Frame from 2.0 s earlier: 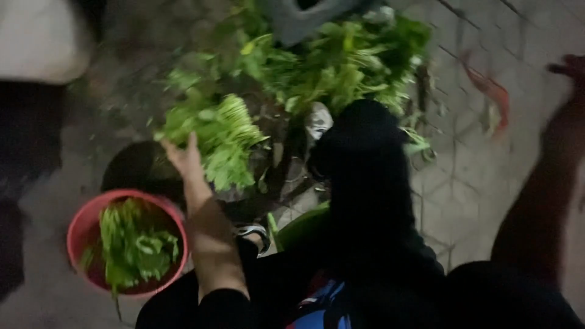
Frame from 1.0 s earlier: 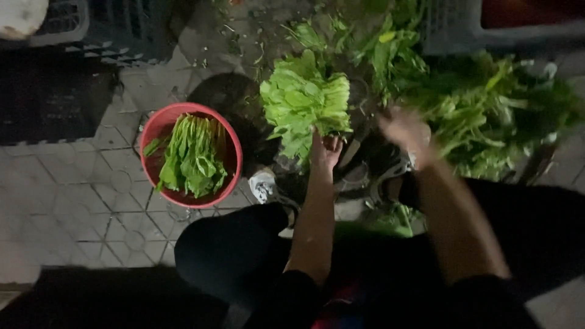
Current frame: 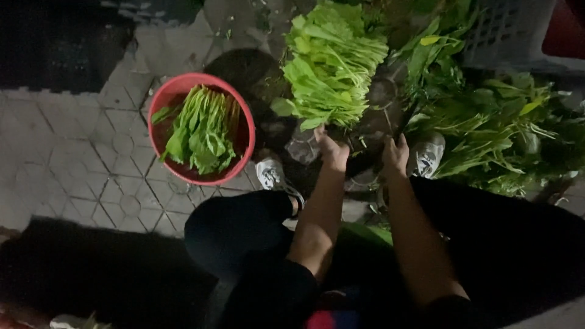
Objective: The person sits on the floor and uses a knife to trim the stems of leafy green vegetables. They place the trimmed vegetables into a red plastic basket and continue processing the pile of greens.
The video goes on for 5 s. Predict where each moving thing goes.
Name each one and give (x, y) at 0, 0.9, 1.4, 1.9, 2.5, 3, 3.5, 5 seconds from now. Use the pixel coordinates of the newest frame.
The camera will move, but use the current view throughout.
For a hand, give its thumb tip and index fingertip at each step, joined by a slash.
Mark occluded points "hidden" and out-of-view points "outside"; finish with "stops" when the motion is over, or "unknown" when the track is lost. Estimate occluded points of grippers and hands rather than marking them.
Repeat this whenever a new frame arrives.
knife with wooden handle: (400, 130) (379, 100) (394, 112) (379, 136) (408, 120) (406, 154) (404, 168) (446, 175)
left hand: (322, 125)/(328, 121) (353, 122)/(350, 122) (332, 147)/(324, 134) (310, 183)/(307, 146) (316, 144)/(319, 139) (343, 147)/(344, 154) (336, 134)/(336, 140) (386, 153)/(385, 148)
right hand: (389, 132)/(404, 130) (367, 118)/(383, 101) (382, 121)/(383, 115) (367, 136)/(373, 135) (383, 122)/(395, 119) (400, 146)/(391, 121) (422, 134)/(385, 119) (452, 133)/(434, 145)

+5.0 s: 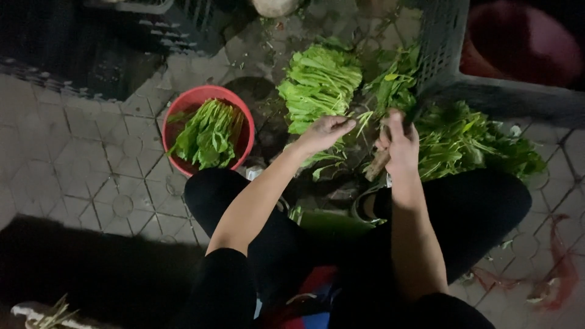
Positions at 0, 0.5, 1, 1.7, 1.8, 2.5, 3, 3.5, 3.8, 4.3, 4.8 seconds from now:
knife with wooden handle: (395, 137) (396, 117) (395, 114) (424, 99) (397, 102) (383, 108) (350, 106) (378, 111) (375, 115) (370, 121) (366, 127)
left hand: (353, 125)/(354, 129) (329, 124)/(327, 105) (350, 120)/(349, 105) (318, 122)/(316, 125) (329, 100)/(330, 92) (324, 113)/(326, 115) (322, 116)/(331, 105) (333, 113)/(339, 95) (339, 104)/(350, 96) (305, 98)/(312, 91) (297, 86)/(298, 88)
right hand: (398, 112)/(387, 124) (375, 117)/(379, 119) (374, 109)/(373, 104) (406, 91)/(402, 88) (376, 102)/(373, 98) (380, 115)/(377, 100) (334, 107)/(337, 101) (370, 102)/(375, 102) (349, 94)/(339, 103) (332, 160)/(335, 142) (348, 129)/(355, 134)

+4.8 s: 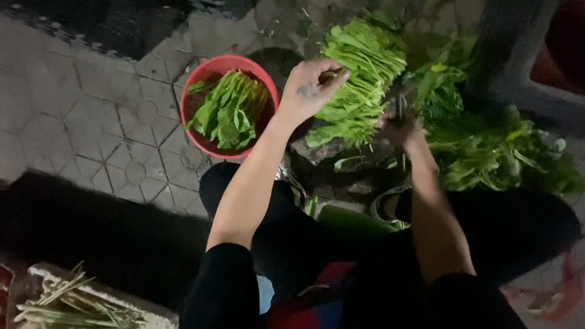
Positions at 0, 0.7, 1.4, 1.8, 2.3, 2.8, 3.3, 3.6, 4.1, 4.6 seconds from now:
knife with wooden handle: (401, 123) (427, 131) (420, 142) (410, 136) (397, 137) (402, 139) (390, 132) (387, 129) (406, 109) (404, 138)
small bunch of leafy green stalks: hidden (368, 131) (366, 146) (374, 131) (367, 134) (360, 127) (298, 91) (293, 85) (337, 121) (353, 134)
left hand: (345, 79)/(345, 81) (379, 125)/(378, 123) (386, 131)/(379, 130) (385, 110)/(382, 108) (362, 109)/(370, 105) (370, 102)/(373, 113) (296, 67)/(314, 66) (295, 57)/(313, 56) (352, 103)/(349, 97) (375, 121)/(368, 118)
right hand: (381, 123)/(388, 129) (427, 117)/(405, 117) (462, 121)/(439, 117) (384, 127)/(392, 128) (377, 134)/(381, 128) (385, 129)/(389, 124) (380, 133)/(377, 140) (372, 133)/(376, 133) (389, 121)/(386, 115) (419, 129)/(389, 128)

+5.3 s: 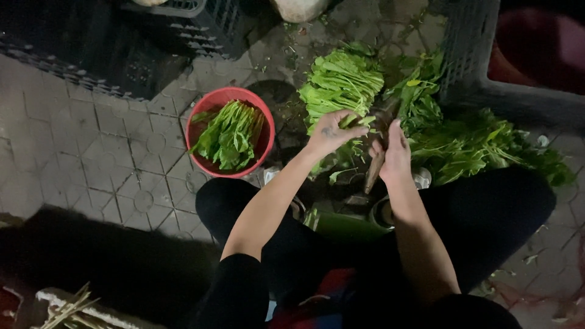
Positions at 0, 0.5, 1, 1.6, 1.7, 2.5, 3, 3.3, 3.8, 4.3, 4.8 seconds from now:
knife with wooden handle: (381, 148) (395, 143) (386, 136) (398, 138) (394, 141) (375, 153) (387, 121) (390, 128) (375, 155) (388, 149) (383, 134)
small bunch of leafy green stalks: (336, 137) (318, 128) (347, 142) (343, 139) (343, 145) (288, 95) (312, 100) (334, 125) (332, 124) (335, 133) (339, 135)
left hand: (364, 128)/(361, 123) (331, 95)/(339, 99) (356, 115)/(343, 131) (358, 117)/(353, 139) (358, 121)/(355, 138) (294, 78)/(304, 81) (333, 96)/(324, 76) (359, 130)/(352, 117) (350, 127)/(347, 111) (362, 131)/(360, 121) (360, 124)/(349, 113)
right hand: (390, 126)/(379, 128) (378, 131)/(379, 133) (366, 134)/(362, 130) (388, 141)/(398, 136) (378, 140)/(384, 142) (364, 153)/(366, 156) (367, 124)/(373, 120) (368, 129)/(370, 122) (375, 131)/(364, 128) (410, 121)/(397, 128) (362, 138)/(370, 130)

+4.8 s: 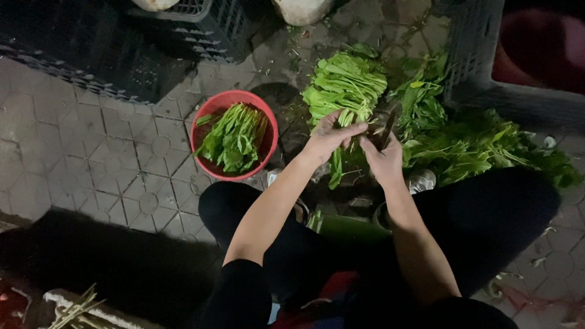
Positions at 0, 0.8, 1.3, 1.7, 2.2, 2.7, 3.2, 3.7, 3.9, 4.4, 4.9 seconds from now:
knife with wooden handle: (385, 137) (380, 144) (374, 149) (371, 151) hidden hidden hidden (393, 113) (393, 130) (381, 154) (388, 154)
small bunch of leafy green stalks: (340, 139) (351, 142) (280, 96) (246, 82) (270, 97) (255, 100) (249, 91) (306, 110) (329, 129) (330, 143) (339, 144)
left hand: (361, 127)/(350, 116) (368, 123)/(358, 140) (277, 79)/(284, 79) (229, 62)/(239, 57) (249, 57)/(262, 56) (229, 60)/(247, 56) (230, 59)/(243, 56) (343, 106)/(334, 98) (360, 127)/(349, 107) (365, 133)/(350, 113) (366, 134)/(359, 125)
right hand: (363, 141)/(372, 133) (370, 141)/(374, 145) (393, 156)/(399, 150) (365, 128)/(370, 125) (350, 128)/(354, 130) (401, 139)/(407, 146) (349, 123)/(349, 124) (380, 105)/(378, 110) (380, 116)/(370, 112) (384, 135)/(376, 137) (386, 130)/(380, 144)

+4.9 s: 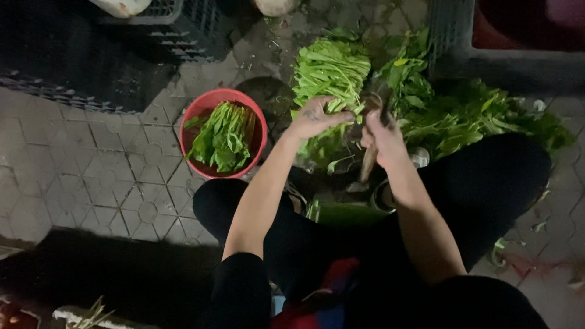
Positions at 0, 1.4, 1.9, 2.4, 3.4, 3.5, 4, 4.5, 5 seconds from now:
knife with wooden handle: (377, 135) (397, 128) (369, 134) (372, 129) (381, 113) (373, 126) (367, 137) (386, 129) (389, 114)
small bunch of leafy green stalks: (327, 130) (297, 100) (239, 76) (229, 81) (318, 127) (319, 126) (321, 128) (326, 138) (295, 115)
left hand: (352, 117)/(345, 108) (301, 79)/(308, 77) (224, 53)/(236, 51) (230, 58)/(235, 63) (344, 118)/(327, 104) (343, 119)/(326, 105) (338, 122)/(323, 121) (343, 125)/(329, 119) (316, 86)/(312, 92)
right hand: (373, 111)/(368, 125) (400, 122)/(403, 114) (363, 124)/(362, 132) (342, 124)/(346, 123) (361, 107)/(357, 109) (375, 102)/(360, 115) (361, 115)/(354, 117) (375, 101)/(397, 102) (365, 115)/(369, 112)

